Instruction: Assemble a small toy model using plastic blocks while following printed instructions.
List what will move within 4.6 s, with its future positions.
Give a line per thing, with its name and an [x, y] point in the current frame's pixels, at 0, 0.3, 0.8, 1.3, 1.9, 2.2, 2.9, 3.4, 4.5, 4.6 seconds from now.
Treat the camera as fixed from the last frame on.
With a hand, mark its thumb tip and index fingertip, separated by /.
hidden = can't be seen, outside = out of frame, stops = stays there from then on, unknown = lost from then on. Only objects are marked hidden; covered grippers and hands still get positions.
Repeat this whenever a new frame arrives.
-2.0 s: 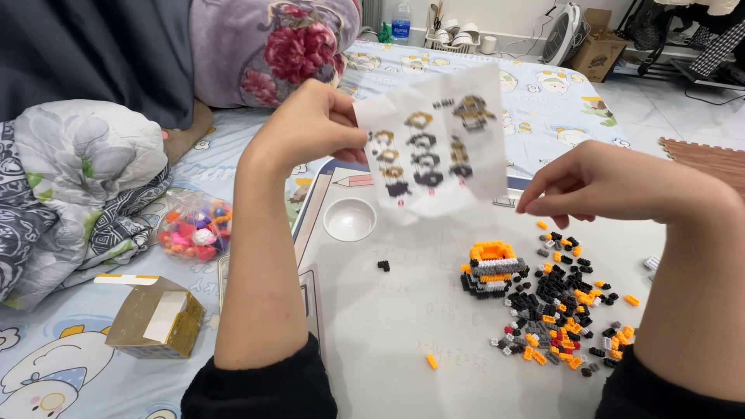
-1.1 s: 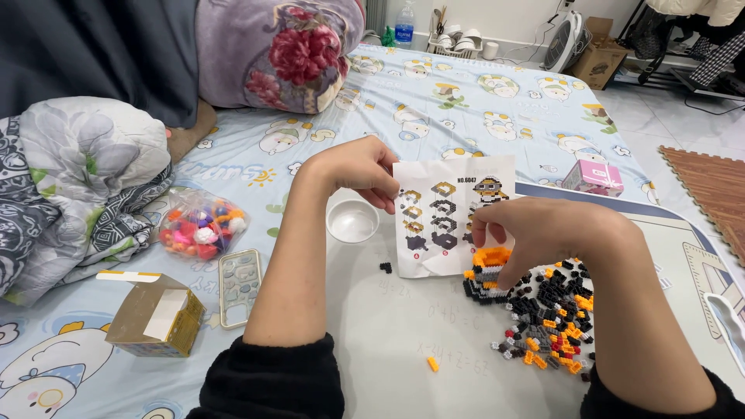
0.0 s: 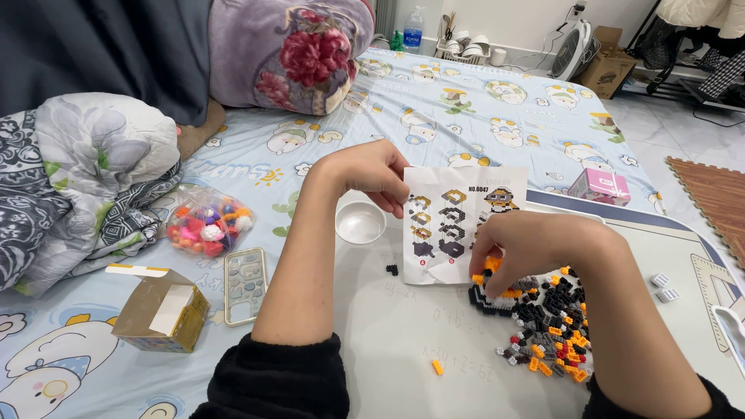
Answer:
printed instruction sheet: [461, 222] [460, 221] [460, 221] [462, 222] [465, 222] [460, 224] [457, 225] [440, 245] [413, 227] [413, 227]
orange, black and white block model: [496, 287] [496, 286] [498, 289] [500, 288] [498, 292] [501, 316] [657, 373] [623, 361] [690, 354] [697, 358]
left hand: [400, 203]/[408, 199] [399, 203]/[409, 199] [401, 199]/[396, 192] [401, 198]/[394, 189] [401, 198]/[400, 194] [399, 200]/[395, 194] [397, 198]/[396, 198] [388, 213]/[383, 208] [640, 321]/[675, 274] [641, 324]/[696, 277]
right hand: [492, 294]/[476, 281] [491, 288]/[479, 277] [484, 283]/[484, 275] [509, 249]/[534, 269] [503, 305]/[489, 268] [521, 316]/[483, 301] [700, 347]/[661, 327] [647, 339]/[630, 310] [683, 289]/[676, 238] [659, 267]/[685, 232]

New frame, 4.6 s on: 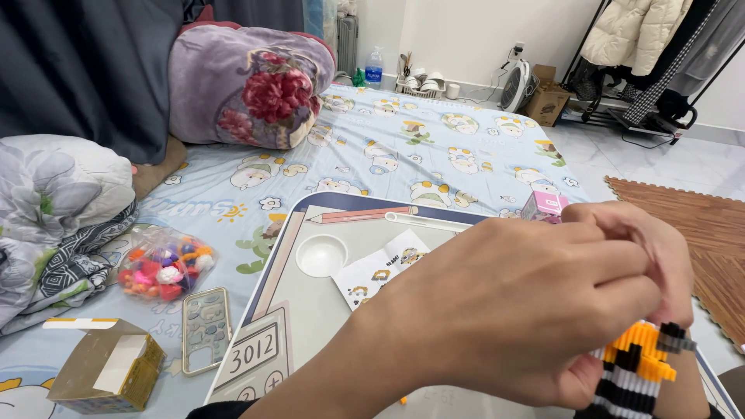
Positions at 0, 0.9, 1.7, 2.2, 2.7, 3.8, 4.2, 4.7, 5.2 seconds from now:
printed instruction sheet: [382, 268] [382, 268] [407, 309] [415, 307] [412, 305] [400, 275] stops
orange, black and white block model: [632, 372] [578, 326] [523, 303] [518, 298] [518, 296] [452, 341] [432, 352] [424, 354] [422, 351]
left hand: [583, 346]/[621, 301] [527, 273]/[526, 236] [378, 269]/[384, 256] [391, 286]/[391, 249] [392, 284]/[393, 248] [402, 228]/[398, 228] [403, 229]/[399, 230] [403, 231]/[398, 231] [398, 227]/[401, 223]
right hand: [599, 289]/[615, 257] [621, 306]/[583, 250] [557, 301]/[533, 255] [552, 298]/[525, 255] [554, 297]/[520, 248] [462, 350]/[432, 320] [448, 359]/[431, 335] [441, 372]/[422, 337] [406, 348]/[442, 348]

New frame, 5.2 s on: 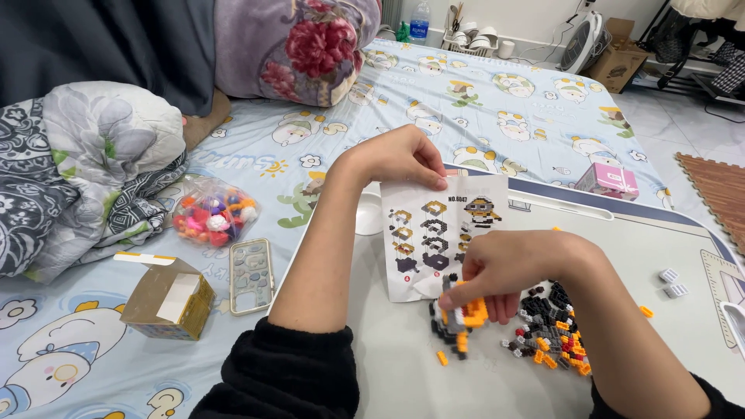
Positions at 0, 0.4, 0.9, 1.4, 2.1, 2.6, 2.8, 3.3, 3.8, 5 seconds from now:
printed instruction sheet: [440, 233] [445, 232] [445, 230] [444, 232] [431, 237] [431, 204] stops
orange, black and white block model: [460, 315] [462, 314] [466, 298] [468, 297] [474, 307] [488, 270] [506, 263] [532, 225] [540, 227] [498, 233]
left hand: [441, 188]/[445, 183] [441, 188]/[446, 181] [441, 189]/[445, 183] [440, 190]/[445, 185] [429, 195]/[434, 190] [536, 230]/[494, 235] [524, 273]/[500, 255] [526, 257]/[530, 218] [532, 259]/[538, 220] [525, 251]/[501, 217]
right hand: [443, 310]/[480, 314] [445, 296]/[491, 314] [449, 268]/[495, 299] [449, 267]/[498, 298] [458, 296]/[494, 299] [496, 289]/[494, 256] [507, 290]/[509, 243] [542, 263]/[549, 223] [545, 270]/[556, 232] [534, 242]/[531, 229]

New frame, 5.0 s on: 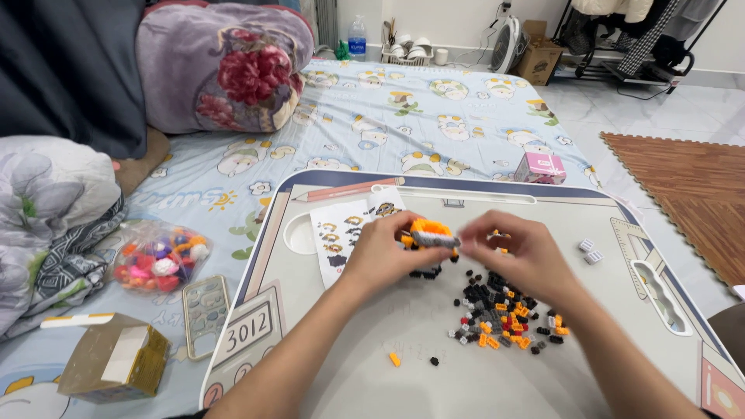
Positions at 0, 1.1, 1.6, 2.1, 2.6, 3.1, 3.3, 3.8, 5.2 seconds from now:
orange, black and white block model: [428, 244] [438, 263] [440, 264] [438, 264] [435, 253] [443, 249] [449, 254] [447, 238] [437, 248]
left hand: [452, 258]/[431, 228] [456, 282]/[446, 250] [455, 288]/[450, 254] [449, 289]/[448, 253] [444, 269]/[443, 235] [444, 261]/[437, 238] [438, 249]/[442, 242] [453, 234]/[450, 252] [456, 276]/[441, 237]
right hand: [459, 248]/[456, 236] [460, 276]/[450, 238] [454, 289]/[447, 243] [455, 291]/[446, 245] [466, 262]/[460, 254] [456, 252]/[448, 247] [456, 243]/[444, 246] [463, 246]/[453, 256] [466, 261]/[460, 257]

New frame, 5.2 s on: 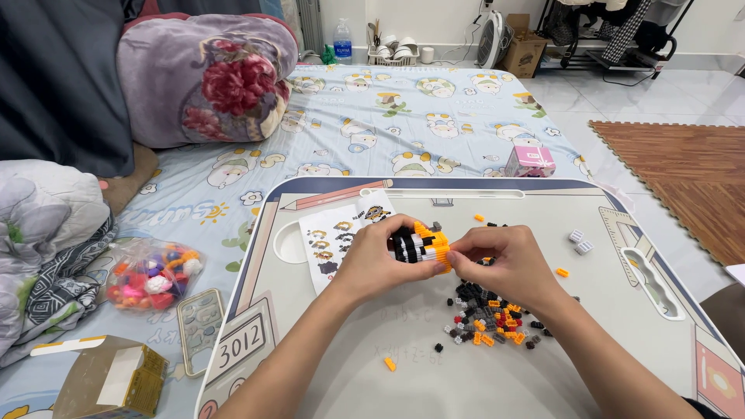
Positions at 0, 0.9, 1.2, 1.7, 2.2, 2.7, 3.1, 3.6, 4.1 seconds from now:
orange, black and white block model: [420, 247] [438, 254] [436, 252] [432, 259] [428, 247] [430, 248] [438, 253] [436, 247] [405, 236]
left hand: [439, 273]/[424, 236] [415, 238]/[429, 220] [416, 234]/[419, 221] [408, 220]/[411, 217] [442, 273]/[430, 233] [446, 271]/[435, 228] [443, 271]/[438, 238] [438, 261]/[439, 229] [421, 242]/[416, 208]
right hand: [450, 258]/[444, 254] [460, 252]/[457, 249] [458, 252]/[457, 249] [452, 262]/[451, 257] [452, 258]/[449, 252] [455, 251]/[449, 246] [449, 263]/[449, 255] [456, 249]/[454, 245] [477, 230]/[469, 237]

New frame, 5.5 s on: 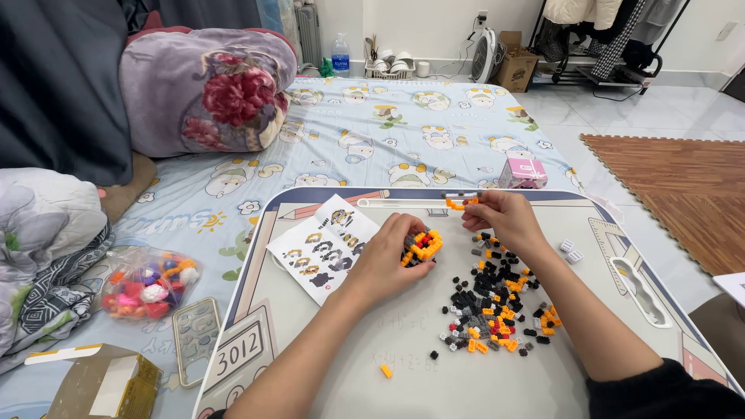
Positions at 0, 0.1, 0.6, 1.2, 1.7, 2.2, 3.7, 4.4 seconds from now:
small orange and gray block section: [462, 200] [465, 200] [431, 229] [427, 228] [425, 223] [426, 222] [432, 217] [436, 221]
left hand: [430, 269]/[422, 232] [433, 270]/[424, 231] [437, 235]/[435, 214] [433, 234]/[433, 216] [428, 223]/[427, 222] [431, 226]/[429, 216] [435, 230]/[429, 210] [435, 233]/[435, 222]
right hand: [468, 209]/[466, 207] [470, 207]/[467, 207] [446, 236]/[442, 221] [444, 230]/[439, 224] [439, 228]/[437, 228] [439, 225]/[435, 218] [440, 215]/[438, 208] [444, 219]/[438, 205]

